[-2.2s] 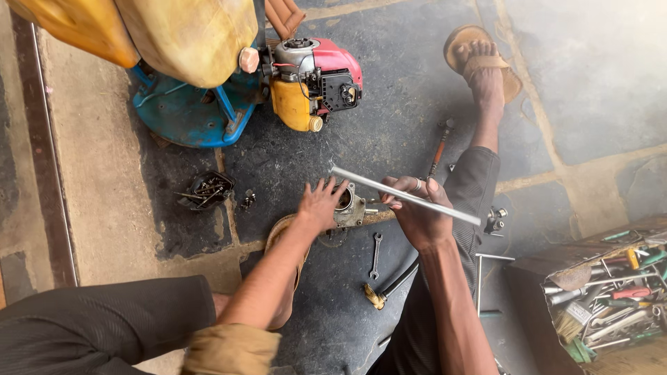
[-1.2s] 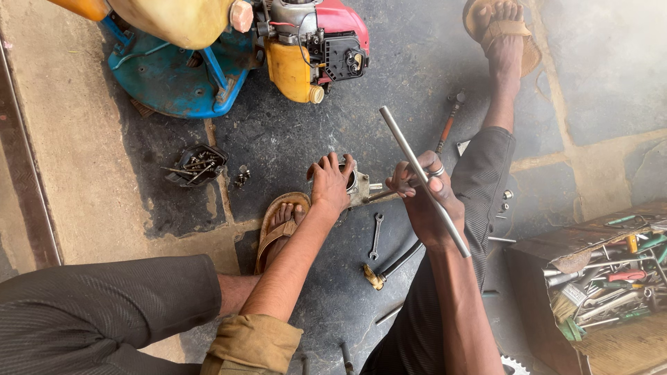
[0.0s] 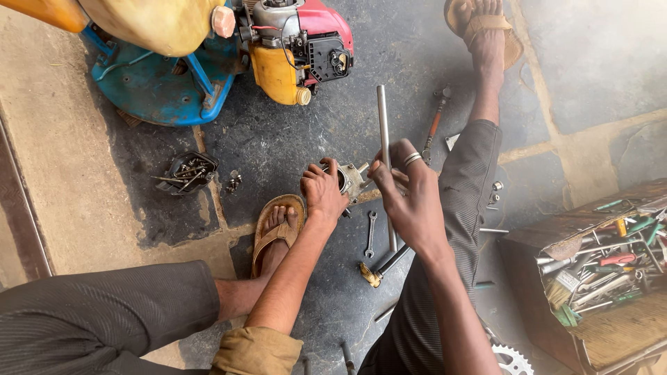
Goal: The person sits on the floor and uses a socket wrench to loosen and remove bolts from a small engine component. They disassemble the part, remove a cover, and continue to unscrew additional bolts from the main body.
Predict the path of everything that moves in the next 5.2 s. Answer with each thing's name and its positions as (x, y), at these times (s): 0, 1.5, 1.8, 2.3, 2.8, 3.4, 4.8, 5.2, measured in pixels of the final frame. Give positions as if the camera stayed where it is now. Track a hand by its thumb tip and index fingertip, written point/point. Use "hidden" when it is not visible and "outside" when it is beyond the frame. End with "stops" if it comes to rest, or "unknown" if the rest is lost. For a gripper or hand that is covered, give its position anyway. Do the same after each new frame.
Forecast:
steel T-handle socket wrench: (386, 170) (402, 148) (400, 162) (394, 166) (389, 160) (397, 161) (384, 150) (386, 139)
left hand: (347, 194)/(321, 161) (340, 198)/(347, 170) (349, 193)/(351, 173) (353, 193)/(345, 162) (331, 193)/(331, 156) stops
right hand: (376, 160)/(378, 162) (397, 154)/(405, 138) (392, 170)/(389, 156) (353, 172)/(381, 164) (394, 123)/(375, 155) (386, 130)/(381, 161) (397, 143)/(374, 151) (390, 143)/(380, 138)

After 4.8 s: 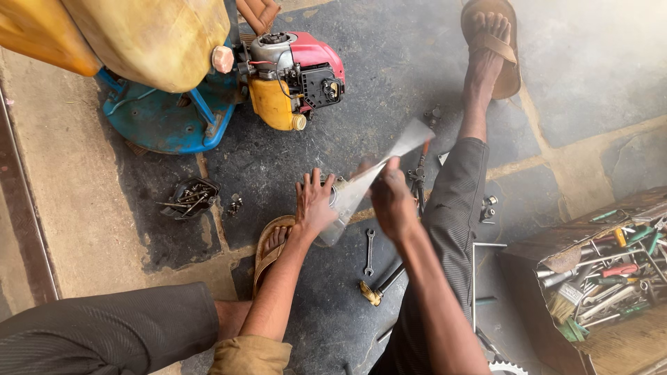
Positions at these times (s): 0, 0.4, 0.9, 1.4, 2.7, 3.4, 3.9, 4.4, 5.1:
steel T-handle socket wrench: (377, 170) (378, 160) (379, 164) (386, 162) (382, 175) (386, 180) (388, 190) (391, 190) (415, 185)
right hand: (388, 163)/(368, 172) (381, 163)/(372, 159) (347, 176)/(354, 155) (396, 164)/(376, 166) (390, 158)/(365, 195) (411, 171)/(377, 189) (390, 186)/(384, 196) (392, 186)/(386, 194) (428, 171)/(424, 181)

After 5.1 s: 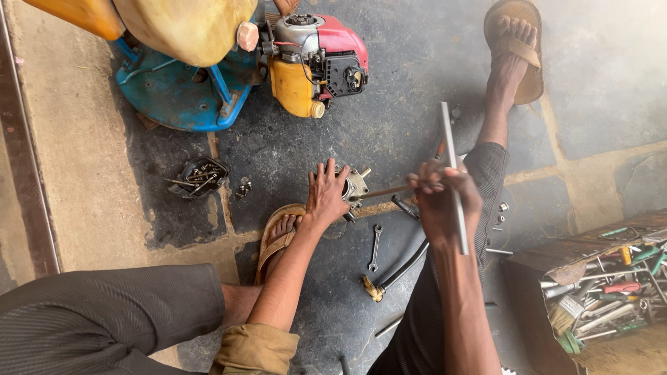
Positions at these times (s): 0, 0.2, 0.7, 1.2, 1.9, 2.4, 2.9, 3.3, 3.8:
steel T-handle socket wrench: (432, 183) (450, 180) (460, 186) (472, 190) (441, 191) (429, 191) (435, 192) (442, 191) (450, 194)
left hand: (340, 204)/(345, 166) (344, 205)/(345, 166) (344, 203)/(345, 165) (353, 207)/(353, 183) (347, 206)/(352, 181) (354, 209)/(354, 181) (358, 191)/(353, 184) (355, 181)/(357, 170) (340, 167)/(344, 175)
right hand: (448, 171)/(442, 181) (474, 169)/(464, 180) (489, 173)/(483, 183) (517, 178)/(507, 188) (462, 176)/(459, 185) (446, 176)/(444, 186) (450, 177)/(450, 186) (457, 176)/(457, 182) (459, 179)/(460, 184)

